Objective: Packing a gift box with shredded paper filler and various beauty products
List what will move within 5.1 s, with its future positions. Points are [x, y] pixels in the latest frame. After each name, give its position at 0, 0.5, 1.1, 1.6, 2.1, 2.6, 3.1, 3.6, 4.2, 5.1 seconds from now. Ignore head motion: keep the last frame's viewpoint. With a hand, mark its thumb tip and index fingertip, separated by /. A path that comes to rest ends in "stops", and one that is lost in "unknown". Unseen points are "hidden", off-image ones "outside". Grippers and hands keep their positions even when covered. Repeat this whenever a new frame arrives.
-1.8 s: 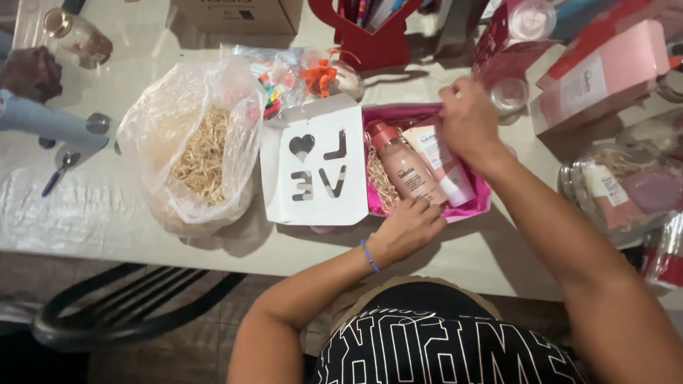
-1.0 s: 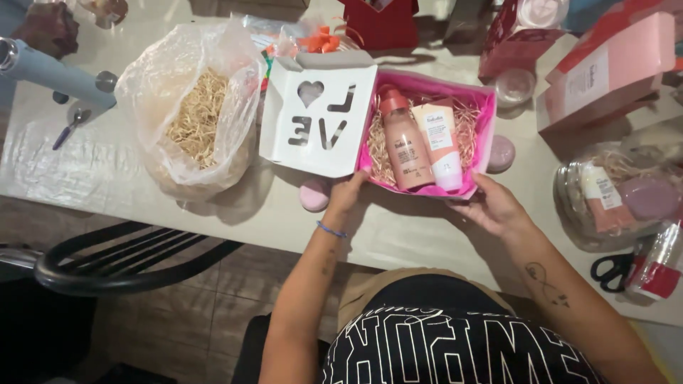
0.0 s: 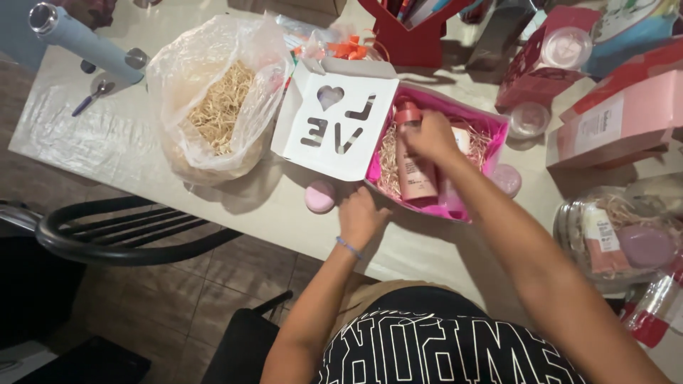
left hand: [388, 212]/[366, 197] [445, 204]/[438, 181] [433, 193]/[427, 157] [429, 202]/[429, 156] [407, 183]/[394, 180] [385, 192]/[372, 203] [385, 206]/[365, 203] [441, 222]/[430, 185] [431, 235]/[428, 195] [428, 198]/[429, 169]
right hand: [396, 141]/[409, 131] [406, 131]/[422, 118] [435, 179]/[461, 122] [440, 176]/[451, 133] [405, 159]/[417, 131] [392, 168]/[420, 120] [391, 137]/[412, 116] [393, 138]/[392, 111] [432, 124]/[430, 116] [442, 179]/[457, 156]

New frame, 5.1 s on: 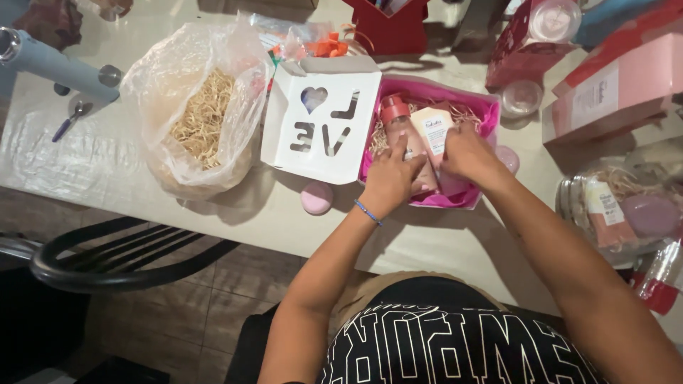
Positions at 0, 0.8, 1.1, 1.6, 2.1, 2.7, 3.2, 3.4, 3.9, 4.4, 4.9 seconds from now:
peach and white cream tube: [441, 148] [447, 152] [448, 139] [444, 149] [445, 155] [445, 152] [445, 152] [445, 152] [445, 153] [446, 153] [451, 170]
round mauve soap: [505, 161] [505, 161] [505, 161] [505, 161] [505, 161] [505, 161] [502, 167] [505, 165] [539, 135] [459, 122] [437, 114]
left hand: [425, 189]/[423, 159] [411, 221]/[392, 203] [398, 170]/[392, 170] [412, 198]/[401, 194] [394, 167]/[382, 161] [412, 171]/[418, 154] [334, 204]/[331, 219] [398, 220]/[401, 225] [448, 179]/[454, 147] [449, 176]/[452, 152] [450, 141]/[440, 115]
right hand: [438, 167]/[451, 142] [462, 208]/[478, 206] [464, 131]/[459, 124] [469, 144]/[462, 120] [432, 142]/[424, 111] [528, 132]/[517, 117] [492, 183]/[498, 147] [503, 181]/[506, 153] [540, 141]/[529, 112] [457, 140]/[451, 121] [435, 129]/[434, 95]

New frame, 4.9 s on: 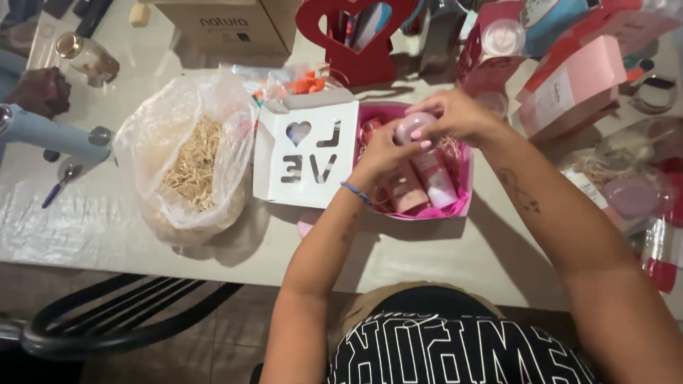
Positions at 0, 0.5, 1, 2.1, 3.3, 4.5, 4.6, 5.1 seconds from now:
pink pump bottle with red cap: [396, 174] [396, 174] [396, 174] [396, 174] [396, 174] [388, 167] [385, 164] [387, 159]
peach and white cream tube: [431, 171] [431, 171] [431, 171] [431, 171] [431, 171] [431, 171] [431, 171] [419, 164]
round mauve soap: [415, 129] [413, 128] [416, 132] hidden hidden [429, 126] [428, 118] [432, 125]
left hand: [431, 149]/[418, 128] [431, 142]/[415, 111] [424, 146]/[421, 116] [427, 115]/[439, 85] [425, 148]/[424, 98] [416, 231]/[412, 194] [434, 236]/[423, 185] [444, 227]/[441, 186]
right hand: [415, 141]/[409, 111] [427, 99]/[404, 112] [427, 104]/[411, 110] [409, 122]/[395, 125] [408, 147]/[392, 149] [432, 105]/[426, 106] [430, 105]/[428, 104] [430, 143]/[424, 119]

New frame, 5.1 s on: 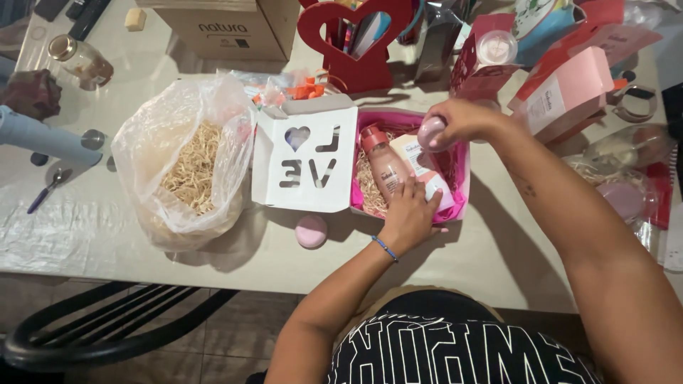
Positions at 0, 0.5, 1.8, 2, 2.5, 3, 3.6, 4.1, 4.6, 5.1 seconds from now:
round mauve soap: [432, 133] [438, 149] [450, 142] stops
left hand: [444, 232]/[441, 192] [443, 232]/[440, 192] [443, 228]/[442, 190] [446, 226]/[441, 188] [442, 221]/[442, 191] [446, 235]/[440, 192] [455, 106]/[461, 95] [452, 113]/[455, 113] [445, 116]/[443, 116] [448, 163]/[449, 128]
right hand: [430, 151]/[424, 128] [439, 165]/[428, 155] [446, 128]/[444, 132] [461, 110]/[453, 111] [459, 128]/[460, 123] [462, 135]/[459, 125] [462, 146]/[474, 106] [472, 145]/[472, 120] [473, 127]/[463, 118] [469, 120]/[468, 116]

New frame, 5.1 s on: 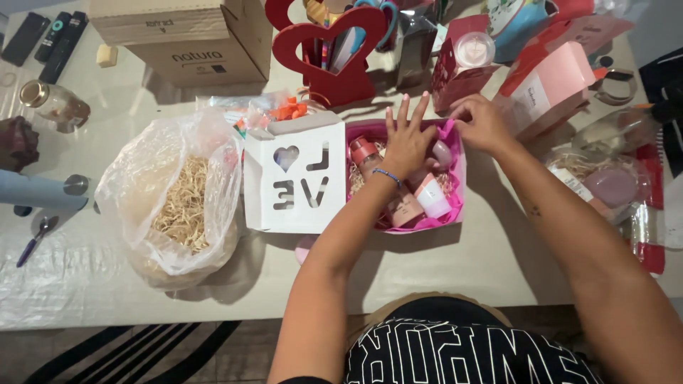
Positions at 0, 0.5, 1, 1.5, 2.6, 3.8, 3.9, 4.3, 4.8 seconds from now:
peach and white cream tube: [425, 187] [425, 187] [425, 187] [425, 187] [425, 187] [425, 187] [425, 187] [413, 178] [425, 180]
round mauve soap: [438, 154] [438, 154] [438, 154] [438, 154] hidden [360, 208] [361, 208] hidden hidden
left hand: [437, 168]/[434, 133] [438, 129]/[437, 125] [442, 115]/[440, 116] [429, 222]/[425, 216] [463, 245]/[421, 211] [361, 271]/[359, 226] [357, 265]/[356, 229] [386, 208]/[392, 199] [395, 203]/[403, 186]
right hand: [453, 123]/[452, 119] [449, 132]/[443, 113] [445, 123]/[450, 117] [455, 213]/[454, 210] [425, 161]/[418, 142] [376, 206]/[349, 181] [398, 181]/[384, 155] [400, 179]/[418, 150] [423, 167]/[429, 155]

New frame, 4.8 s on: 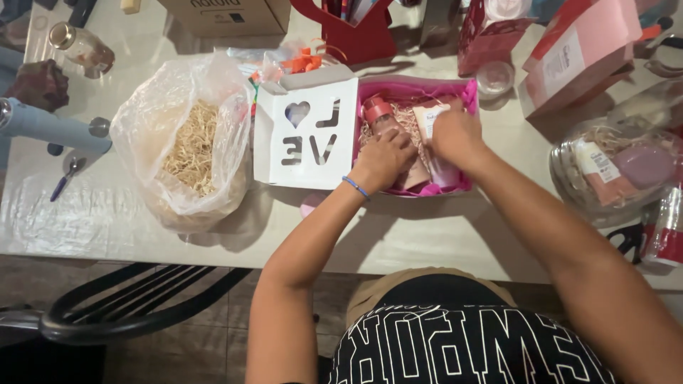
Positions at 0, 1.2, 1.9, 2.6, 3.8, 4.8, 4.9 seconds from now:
round mauve soap: hidden [395, 145] [411, 106] stops
left hand: [405, 166]/[415, 149] [383, 150]/[385, 134] [471, 203]/[457, 185] [406, 132]/[411, 111] [435, 193]/[428, 187] [389, 110]/[389, 110] [392, 108]/[391, 111]
right hand: [437, 131]/[446, 119] [385, 165]/[375, 126] [416, 113]/[418, 106] [445, 147]/[443, 133] [455, 151]/[450, 144] [391, 164]/[400, 127] [385, 171]/[395, 144]

